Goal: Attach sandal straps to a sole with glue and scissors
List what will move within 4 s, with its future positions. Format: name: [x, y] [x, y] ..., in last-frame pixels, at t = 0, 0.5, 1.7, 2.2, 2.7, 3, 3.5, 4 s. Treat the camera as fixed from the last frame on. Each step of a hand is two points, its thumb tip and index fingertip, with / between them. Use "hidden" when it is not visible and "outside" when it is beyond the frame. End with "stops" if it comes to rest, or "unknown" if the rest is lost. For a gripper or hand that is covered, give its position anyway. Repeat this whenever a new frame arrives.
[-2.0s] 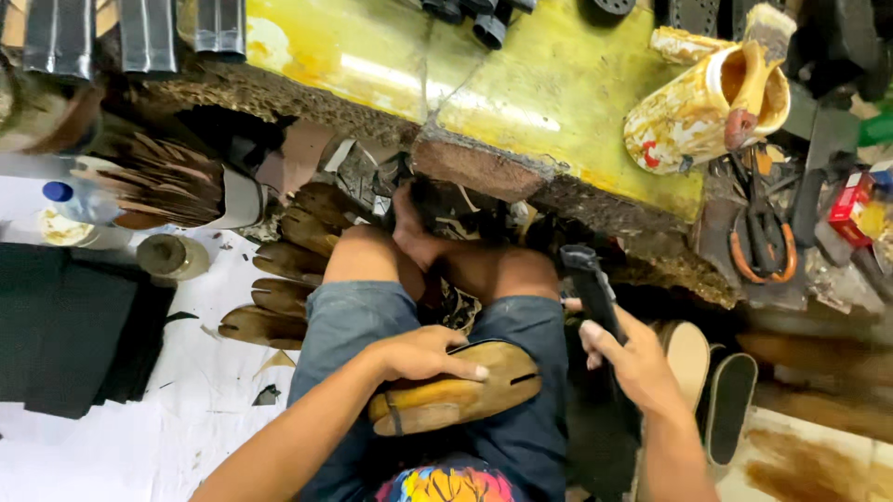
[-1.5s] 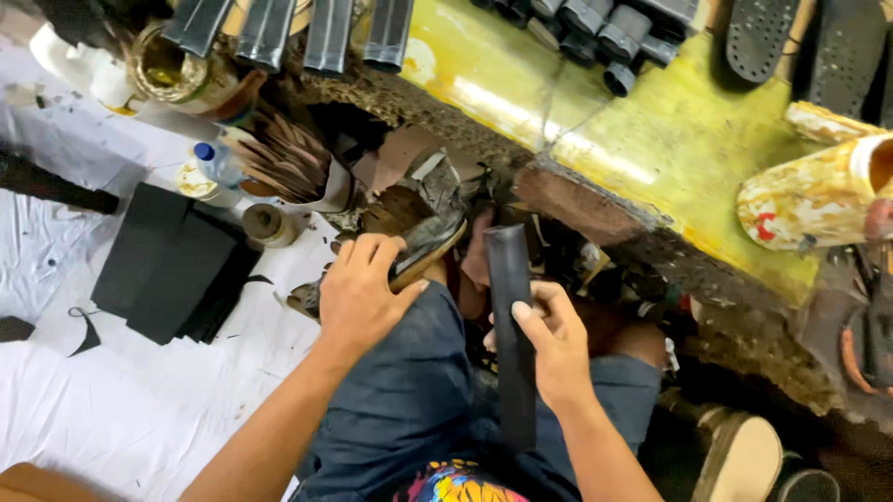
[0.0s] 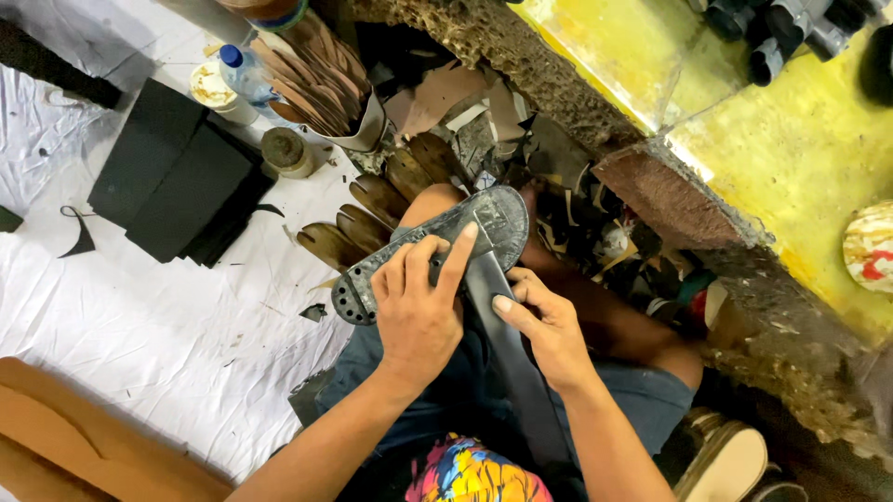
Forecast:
wooden shoe last with black perforated sole: [431, 255] [433, 252] [425, 247] [412, 233] [424, 223] [420, 244] [464, 287] [450, 285]
black sandal strap: [520, 363] [522, 364] [533, 364] [525, 351] [471, 293] [476, 261] [479, 279] [454, 267]
left hand: [430, 277]/[466, 232] [429, 275]/[493, 234] [444, 264]/[478, 225] [440, 260]/[455, 206] [422, 244]/[437, 188] [422, 240]/[425, 181] [451, 278]/[448, 244] [432, 282]/[436, 240]
right hand: [498, 302]/[511, 324] [498, 295]/[511, 318] [488, 244]/[504, 270] [534, 258]/[495, 295] [472, 318]/[473, 331] [502, 282]/[499, 300] [514, 293]/[504, 281] [480, 307]/[478, 268]

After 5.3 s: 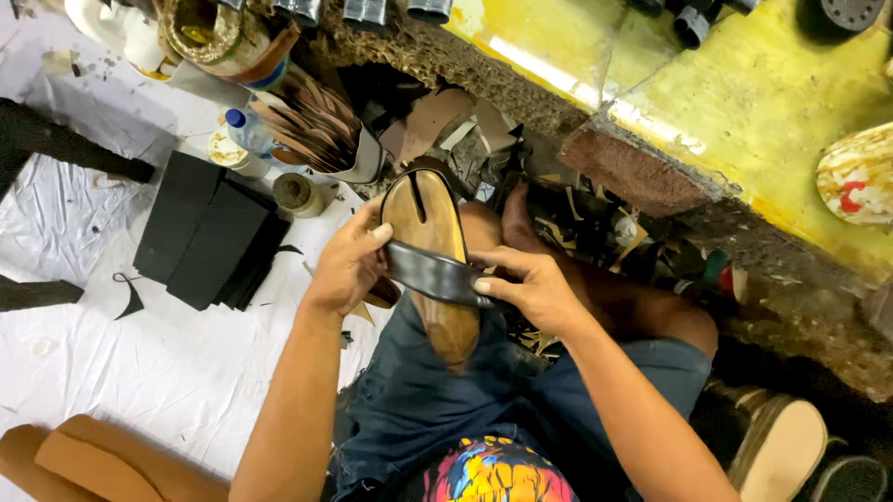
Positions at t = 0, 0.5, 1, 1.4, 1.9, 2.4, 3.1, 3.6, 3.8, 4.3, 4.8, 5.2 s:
wooden shoe last with black perforated sole: [431, 268] [420, 269] [404, 269] [385, 290] [424, 291] [567, 294] [564, 306] [558, 310] [564, 315] [560, 305] [569, 319] [568, 317]
black sandal strap: [437, 275] [428, 283] [416, 289] [419, 324] [447, 310] [605, 328] [596, 372] [591, 378] [588, 386] [618, 335] [598, 389] [596, 385]
left hand: [392, 227]/[400, 204] [372, 198]/[388, 221] [349, 178]/[390, 185] [316, 198]/[365, 210] [348, 194]/[398, 210] [477, 203]/[513, 221] [570, 347]/[601, 278] [562, 353]/[604, 282] [559, 346]/[613, 289] [585, 370]/[611, 281] [567, 349]/[610, 296] [575, 344]/[611, 298]
right hand: [478, 284]/[471, 255] [461, 285]/[456, 257] [445, 286]/[440, 255] [474, 339]/[482, 335] [504, 285]/[506, 288] [651, 299]/[648, 300] [619, 392]/[619, 382] [613, 398]/[606, 399] [607, 414]/[597, 409] [644, 332]/[646, 327] [617, 417]/[612, 416] [612, 414]/[608, 411]

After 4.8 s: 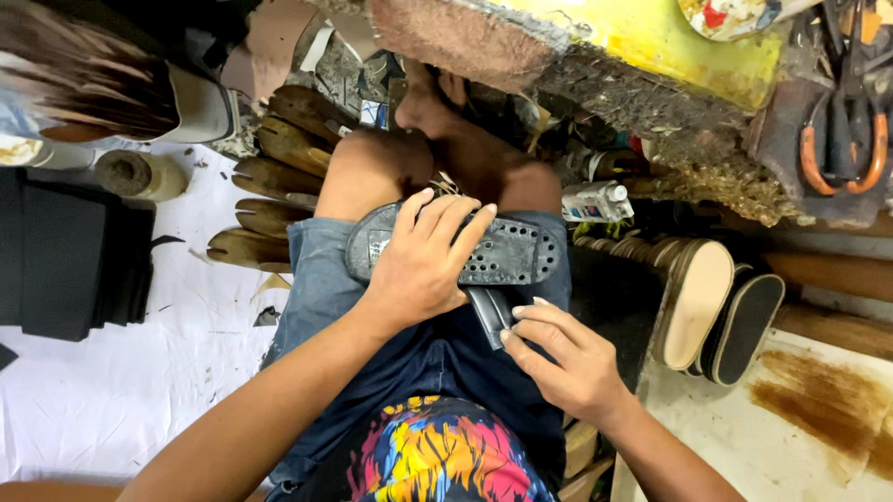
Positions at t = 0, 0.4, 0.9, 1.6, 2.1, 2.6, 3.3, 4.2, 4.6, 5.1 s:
wooden shoe last with black perforated sole: [453, 245] [451, 244] [447, 244] [440, 245] [438, 245] [436, 233] [437, 224] [445, 231] [441, 234] [438, 227]
black sandal strap: [491, 317] [489, 313] [483, 311] [476, 310] [475, 309] [481, 249] [490, 234] [484, 246] [490, 258] [500, 273]
left hand: [463, 276]/[487, 208] [469, 269]/[489, 210] [457, 261]/[489, 201] [445, 252]/[483, 204] [445, 253]/[479, 205] [478, 280]/[474, 192] [487, 268]/[472, 188] [494, 277]/[483, 191] [494, 287]/[481, 199] [492, 262]/[477, 181]
right hand: [514, 342]/[510, 341] [510, 339]/[506, 336] [498, 336]/[493, 334] [492, 335]/[488, 332] [494, 330]/[489, 328] [509, 230]/[511, 226] [511, 229]/[517, 202] outside/[886, 186] [886, 101]/outside outside

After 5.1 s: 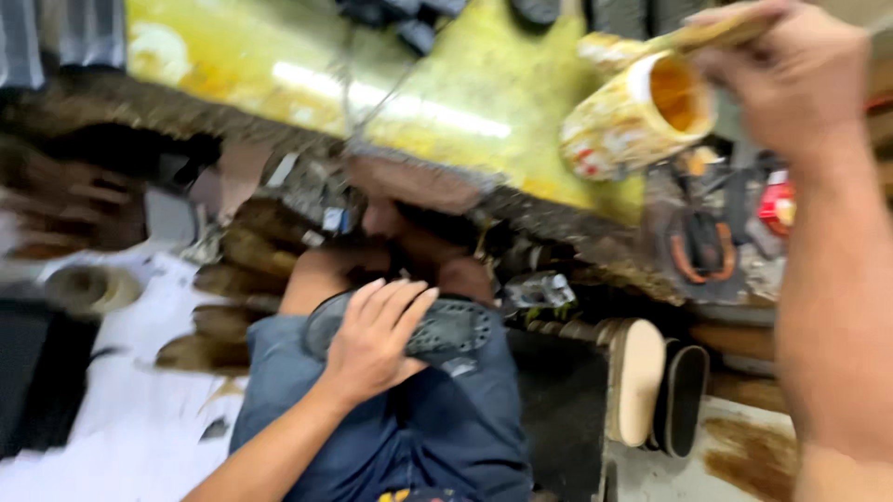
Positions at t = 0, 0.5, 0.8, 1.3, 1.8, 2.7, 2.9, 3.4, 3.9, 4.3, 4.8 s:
wooden shoe last with black perforated sole: [398, 328] [393, 323] [392, 325] [394, 325] [398, 331] [401, 326] [396, 325] [399, 321] [410, 323] [414, 323] [416, 329]
black sandal strap: [453, 365] [442, 365] [445, 372] [448, 368] [452, 373] [452, 368] [449, 368] [452, 361] [448, 327] stops
wooden-handled glue brush: [726, 28] [680, 198] [456, 339] [475, 324] [491, 332] [774, 60] [656, 221] [553, 282] [664, 116] stops
orange-handled scissors: [698, 230] [698, 230] [698, 230] [698, 230] [698, 230] [698, 230] [698, 230] [698, 230] [698, 230] [705, 225] [546, 338]
left hand: [446, 356]/[429, 286] [410, 332]/[431, 290] [417, 333]/[437, 293] [409, 338]/[434, 290] [419, 347]/[434, 291] [420, 349]/[429, 290] [421, 349]/[424, 290] [418, 343]/[428, 283] [452, 356]/[438, 299] [459, 340]/[433, 294] [462, 349]/[439, 302]
right hand: [691, 61]/[676, 42] [591, 241]/[586, 229] [451, 352]/[446, 337] [462, 349]/[457, 334] [475, 353]/[466, 341] [722, 51]/[754, 70] [740, 167]/[668, 184] [523, 315]/[517, 301] [739, 104]/[732, 64] [695, 249]/[725, 230] [547, 361]/[545, 321]

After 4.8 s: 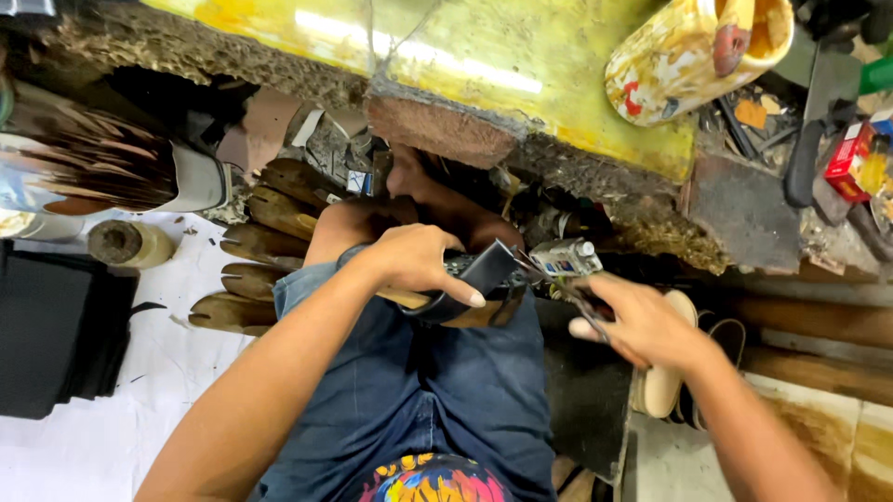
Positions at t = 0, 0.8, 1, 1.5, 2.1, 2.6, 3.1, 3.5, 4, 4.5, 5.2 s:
black sandal strap: [474, 279] [469, 288] [479, 289] [479, 284] [487, 313] [482, 290] [485, 295] [488, 300] [491, 314] [484, 314] [483, 319]
orange-handled scissors: [575, 300] [671, 272] [777, 246] [753, 181] stops
left hand: [487, 306]/[463, 260] [475, 313]/[454, 270] [481, 320]/[462, 267] [485, 313]/[464, 253] [476, 326]/[468, 253] [484, 327]/[466, 254] [489, 329]/[469, 255] [495, 335]/[470, 256] [485, 327]/[475, 263] [479, 314]/[475, 266] [463, 303]/[473, 251]
right hand: [575, 324]/[573, 283] [626, 280]/[641, 272] [755, 226]/[792, 236] [502, 292]/[509, 261] [500, 316]/[504, 315] [500, 266]/[507, 264] [507, 275]/[513, 271] [510, 283]/[513, 276] [485, 309]/[499, 260] [490, 302]/[500, 259] [480, 308]/[493, 254]

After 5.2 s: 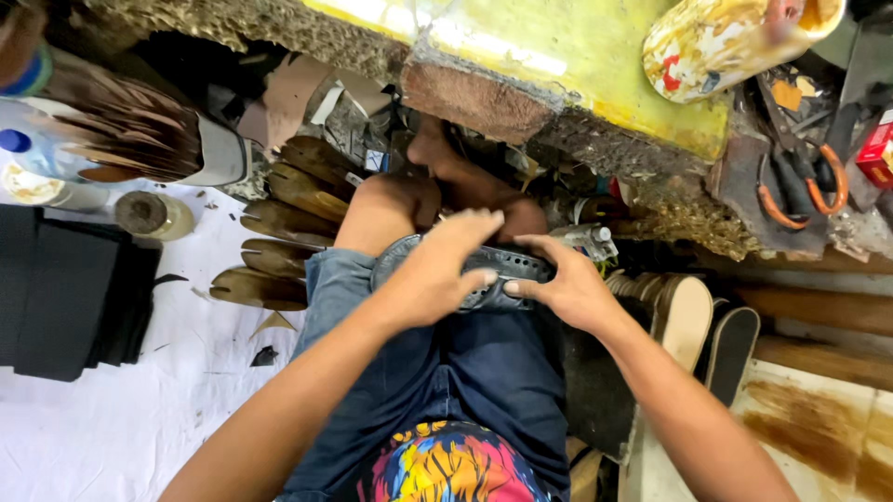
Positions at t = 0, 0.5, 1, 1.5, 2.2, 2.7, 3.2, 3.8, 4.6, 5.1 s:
wooden shoe last with black perforated sole: [465, 275] [462, 282] [461, 294] [466, 301] [424, 322] [428, 300] [438, 313] [431, 282] [415, 274] [407, 270]
black sandal strap: [505, 296] [439, 253] [436, 269] [443, 276] [394, 310] [405, 297] [413, 300] [401, 269] [385, 265] [395, 261]
left hand: [486, 280]/[497, 228] [453, 278]/[451, 250] [450, 290]/[434, 266] [453, 295]/[457, 258] [407, 342]/[441, 314] [406, 320]/[424, 272] [420, 322]/[435, 274] [406, 278]/[414, 254] [388, 269]/[397, 243] [395, 271]/[404, 244]
right hand: [502, 286]/[515, 233] [505, 300]/[508, 258] [500, 309]/[507, 268] [504, 314]/[501, 271] outside outside outside outside outside outside

